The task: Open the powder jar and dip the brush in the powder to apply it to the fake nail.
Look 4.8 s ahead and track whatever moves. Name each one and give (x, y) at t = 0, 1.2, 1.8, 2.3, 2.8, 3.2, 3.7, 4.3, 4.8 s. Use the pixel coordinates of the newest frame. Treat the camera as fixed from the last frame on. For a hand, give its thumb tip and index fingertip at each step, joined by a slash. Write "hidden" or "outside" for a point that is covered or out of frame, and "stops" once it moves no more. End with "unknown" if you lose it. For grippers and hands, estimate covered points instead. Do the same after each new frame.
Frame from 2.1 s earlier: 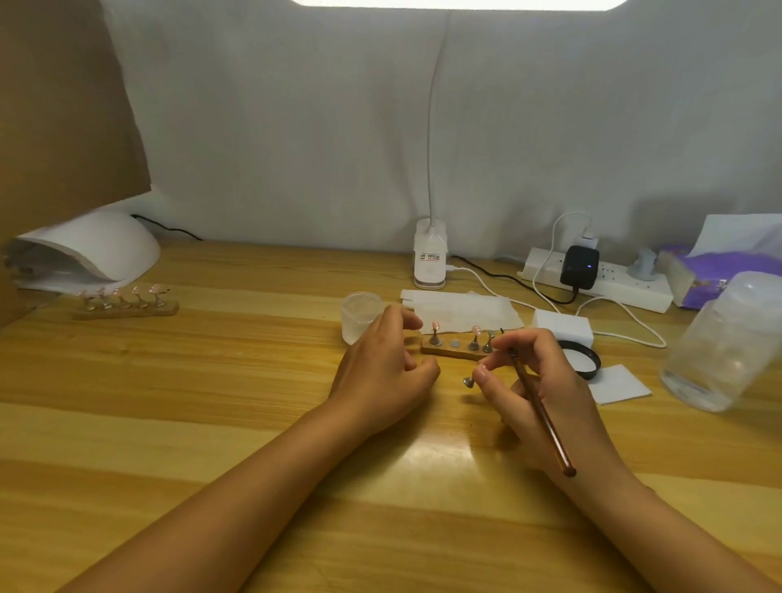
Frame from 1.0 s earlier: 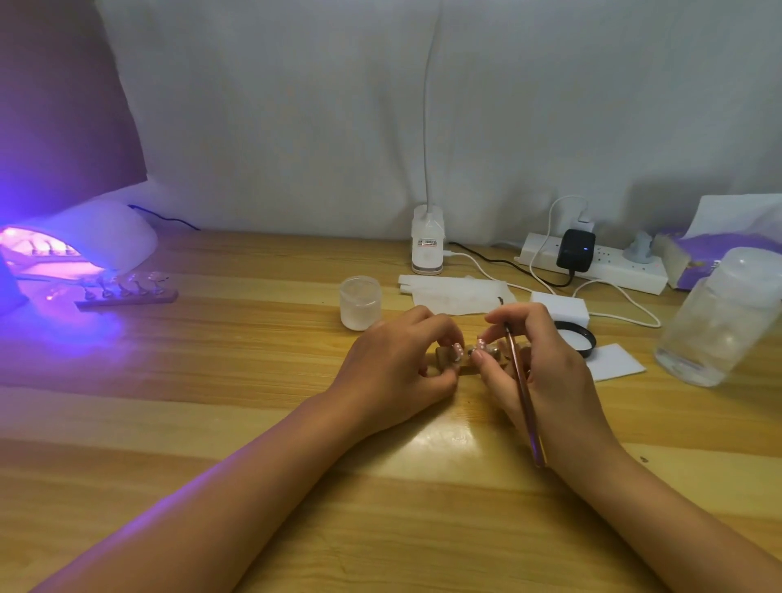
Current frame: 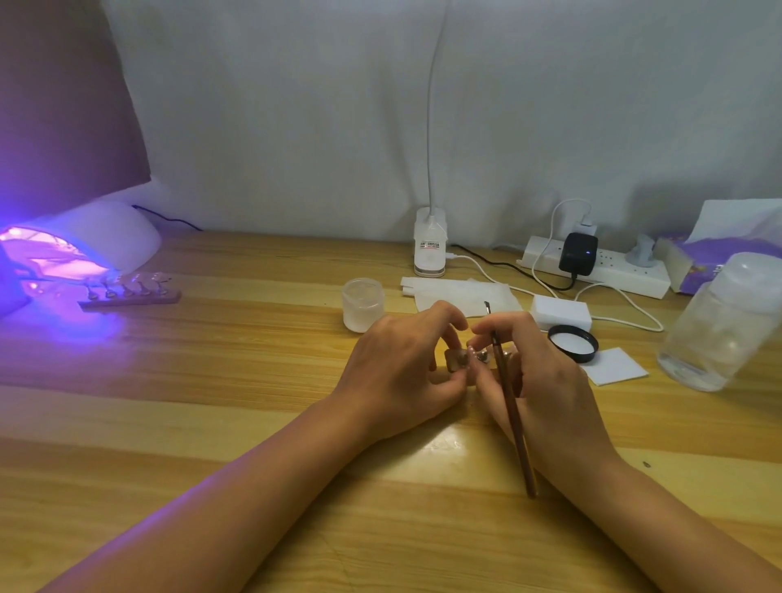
rose-gold nail brush: (511, 406) (512, 406) (521, 400) (573, 384) (584, 374) (573, 380) (571, 381) (579, 380) (578, 375)
wooden fake-nail stand: (479, 361) (460, 343) (476, 344) stops
left hand: (474, 372)/(470, 329) (439, 337)/(442, 314) (472, 372)/(474, 349) (463, 363)/(462, 357) (463, 365)/(463, 357) (465, 368)/(462, 359) stops
right hand: (467, 365)/(474, 327) (461, 373)/(476, 335) (465, 367)/(483, 329) (499, 330)/(506, 327) (499, 332)/(509, 350) (484, 348)/(497, 360) (483, 350)/(496, 360) (489, 360)/(501, 366) (492, 365)/(505, 367)

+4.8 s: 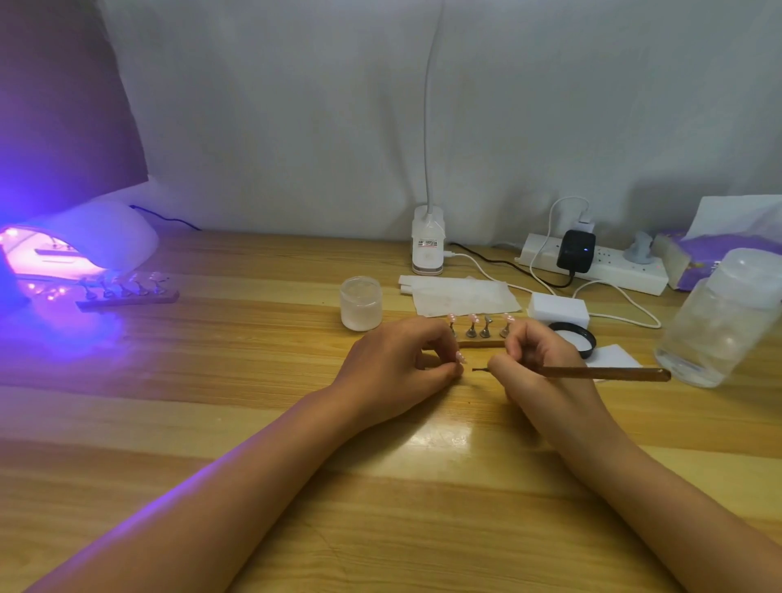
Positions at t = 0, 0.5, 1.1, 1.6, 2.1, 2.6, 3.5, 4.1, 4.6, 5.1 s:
rose-gold nail brush: (574, 372) (580, 365) (580, 359) (583, 359) (563, 370) (570, 369) (585, 366) (573, 368) (580, 372) (567, 370)
fake nail on a metal peg: (459, 359) (455, 352) (461, 342) (454, 347) (450, 357) (456, 361) (457, 350) (455, 339) (458, 342) (459, 344)
left hand: (461, 368)/(460, 361) (463, 366)/(457, 355) (461, 351)/(466, 344) (453, 355)/(461, 347) (451, 364)/(464, 355) (457, 363)/(466, 355) (458, 358)/(467, 347) (453, 351)/(455, 344) (453, 354)/(461, 345) (453, 353)/(461, 345)
right hand: (489, 362)/(502, 364) (498, 333)/(506, 336) (504, 321)/(511, 335) (509, 324)/(519, 346) (479, 347)/(496, 356) (489, 351)/(501, 354) (500, 330)/(512, 343) (496, 329)/(500, 328) (493, 332)/(504, 344) (489, 332)/(497, 344)

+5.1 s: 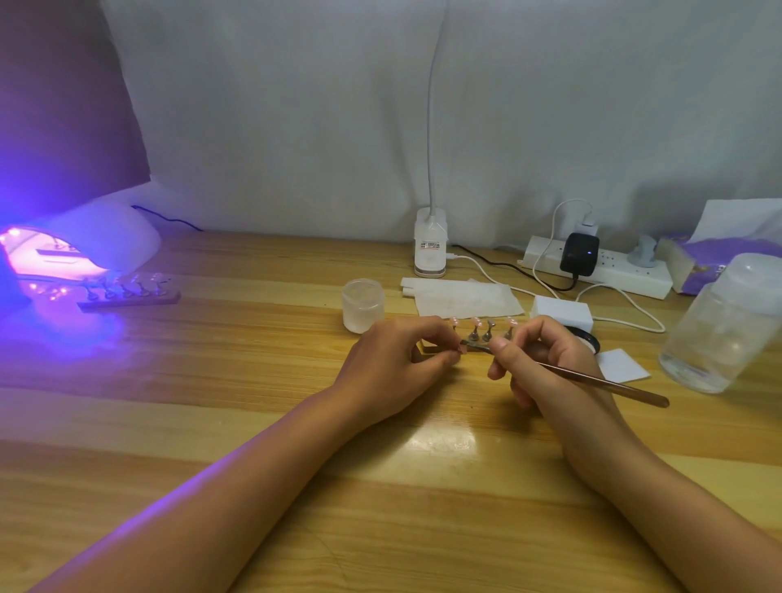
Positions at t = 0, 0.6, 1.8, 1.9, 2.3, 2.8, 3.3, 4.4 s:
fake nail on a metal peg: (455, 325) (455, 325) (455, 325) (455, 325) (455, 325) (455, 325) (461, 338) (465, 339)
fake nail on a metal peg: (462, 347) (462, 349) (437, 328) (437, 330) (439, 330) (437, 329) (446, 345) (449, 347)
left hand: (456, 356)/(464, 349) (457, 357)/(463, 350) (438, 329)/(440, 325) (436, 324)/(438, 322) (440, 322)/(439, 319) (449, 337)/(443, 322) (453, 355)/(463, 332) (454, 357)/(466, 333)

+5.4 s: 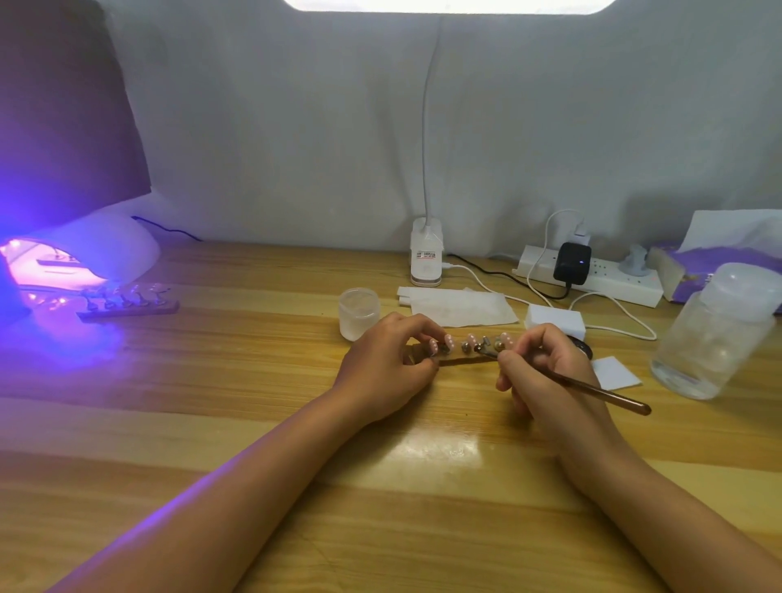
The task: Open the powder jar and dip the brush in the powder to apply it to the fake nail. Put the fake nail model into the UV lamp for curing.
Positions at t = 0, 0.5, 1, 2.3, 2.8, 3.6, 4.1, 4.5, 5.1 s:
rose-gold nail brush: (569, 381) (567, 382) (585, 374) (584, 379) (559, 379) (538, 403) (539, 394) (567, 411) (558, 395)
frosted powder jar: (359, 313) (359, 313) (359, 313) (368, 320) (429, 336) (458, 381) (490, 395) stops
black jar lid: (580, 350) (580, 350) hidden (562, 362) (526, 362) (483, 369) (496, 372) (506, 373) (507, 392)
left hand: (439, 357)/(453, 338) (440, 357)/(453, 339) (441, 355)/(447, 332) (384, 326)/(335, 300) (452, 362)/(413, 313) (473, 411)/(465, 343) (501, 427)/(490, 337) (529, 424)/(504, 335) (522, 414)/(497, 341)
right hand: (498, 350)/(504, 352) (498, 351)/(502, 351) (526, 330)/(532, 332) (539, 366)/(586, 341) (508, 389)/(539, 339) (476, 393)/(476, 334) (496, 358)/(509, 366) (502, 360)/(508, 364) (495, 358)/(511, 375)

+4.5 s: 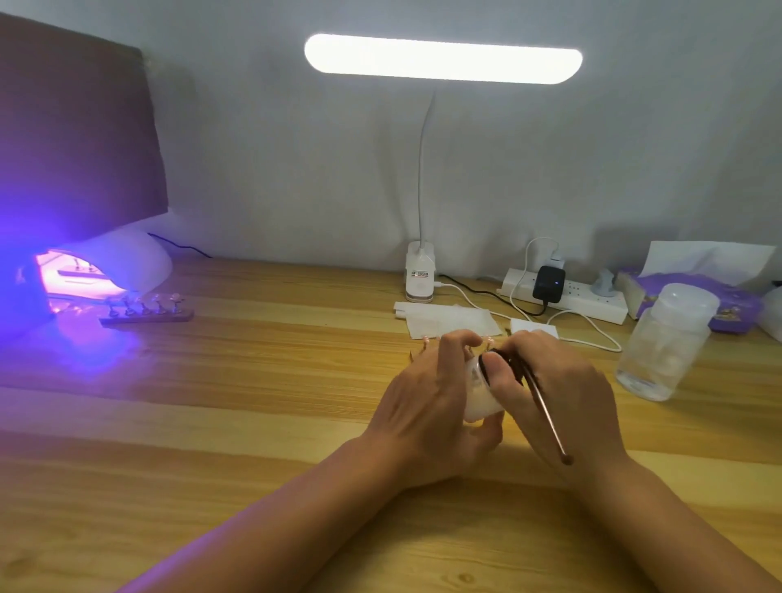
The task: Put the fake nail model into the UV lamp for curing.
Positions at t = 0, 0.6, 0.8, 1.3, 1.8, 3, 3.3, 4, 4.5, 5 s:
rose-gold nail brush: (538, 399) (531, 387) (539, 391) (527, 395) (554, 383) (490, 341) (502, 335) (511, 359) stops
wooden fake-nail stand: (458, 357) (458, 357) (458, 357) (458, 357) (458, 357) (406, 306) (406, 303) (452, 324) (477, 356) outside
frosted powder jar: (480, 391) (477, 392) (472, 376) (464, 365) (491, 360) (464, 334) stops
black jar lid: (487, 367) (489, 384) (489, 372) (479, 354) (505, 337) (465, 316) stops
fake nail on a metal peg: hidden hidden hidden hidden hidden (402, 296) (389, 304) (430, 321) (454, 348) hidden
fake nail on a metal peg: hidden hidden hidden hidden hidden (389, 307) (377, 311) (415, 328) (435, 349) hidden
left hand: (507, 413)/(487, 336) (502, 405)/(481, 342) (490, 395)/(472, 339) (482, 376)/(456, 328) (483, 396)/(456, 326) (392, 319)/(386, 313) (390, 315)/(384, 308) (428, 335)/(424, 322) (447, 362)/(447, 345) (656, 424)/(651, 416)
right hand: (484, 355)/(490, 363) (479, 354)/(493, 373) (490, 358)/(493, 371) (472, 361)/(479, 369) (491, 352)/(506, 332) (453, 329)/(482, 300) (471, 315)/(489, 294) (529, 368)/(503, 331) (512, 368)/(510, 346) outside

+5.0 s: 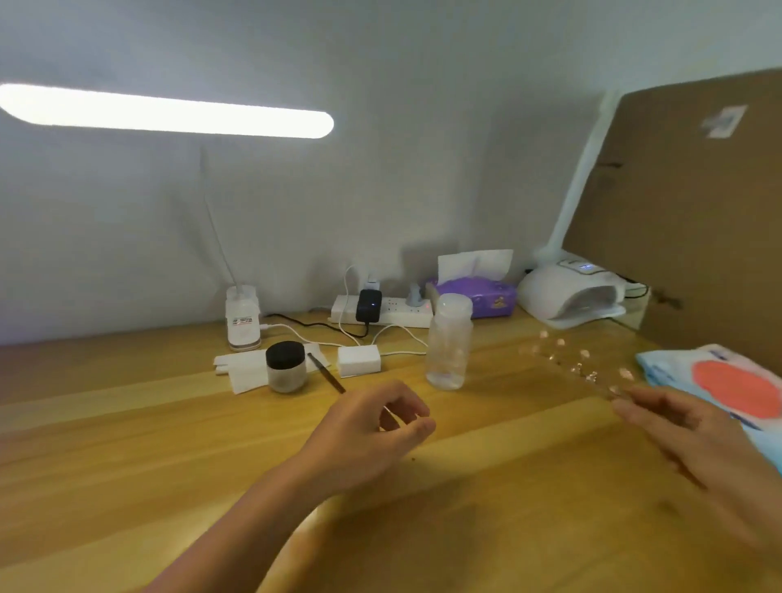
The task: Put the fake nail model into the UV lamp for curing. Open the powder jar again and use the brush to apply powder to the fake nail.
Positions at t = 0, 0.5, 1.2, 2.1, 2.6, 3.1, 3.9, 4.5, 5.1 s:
rose-gold nail brush: (342, 389) (342, 389) (342, 389) (342, 389) (342, 389) (342, 389) (342, 389) (342, 389) (339, 353)
wooden fake-nail stand: (584, 377) (622, 322) (590, 310) (575, 310) (575, 310) (575, 310) (575, 310) hidden hidden
left hand: (437, 419)/(434, 413) (554, 382)/(546, 391) (547, 360)/(540, 369) (545, 360)/(537, 370) (544, 363)/(539, 372) (548, 366)/(540, 378) (288, 350)/(288, 361) outside outside
right hand: (614, 400)/(609, 390) (617, 322)/(615, 332) (588, 313)/(599, 320) unknown

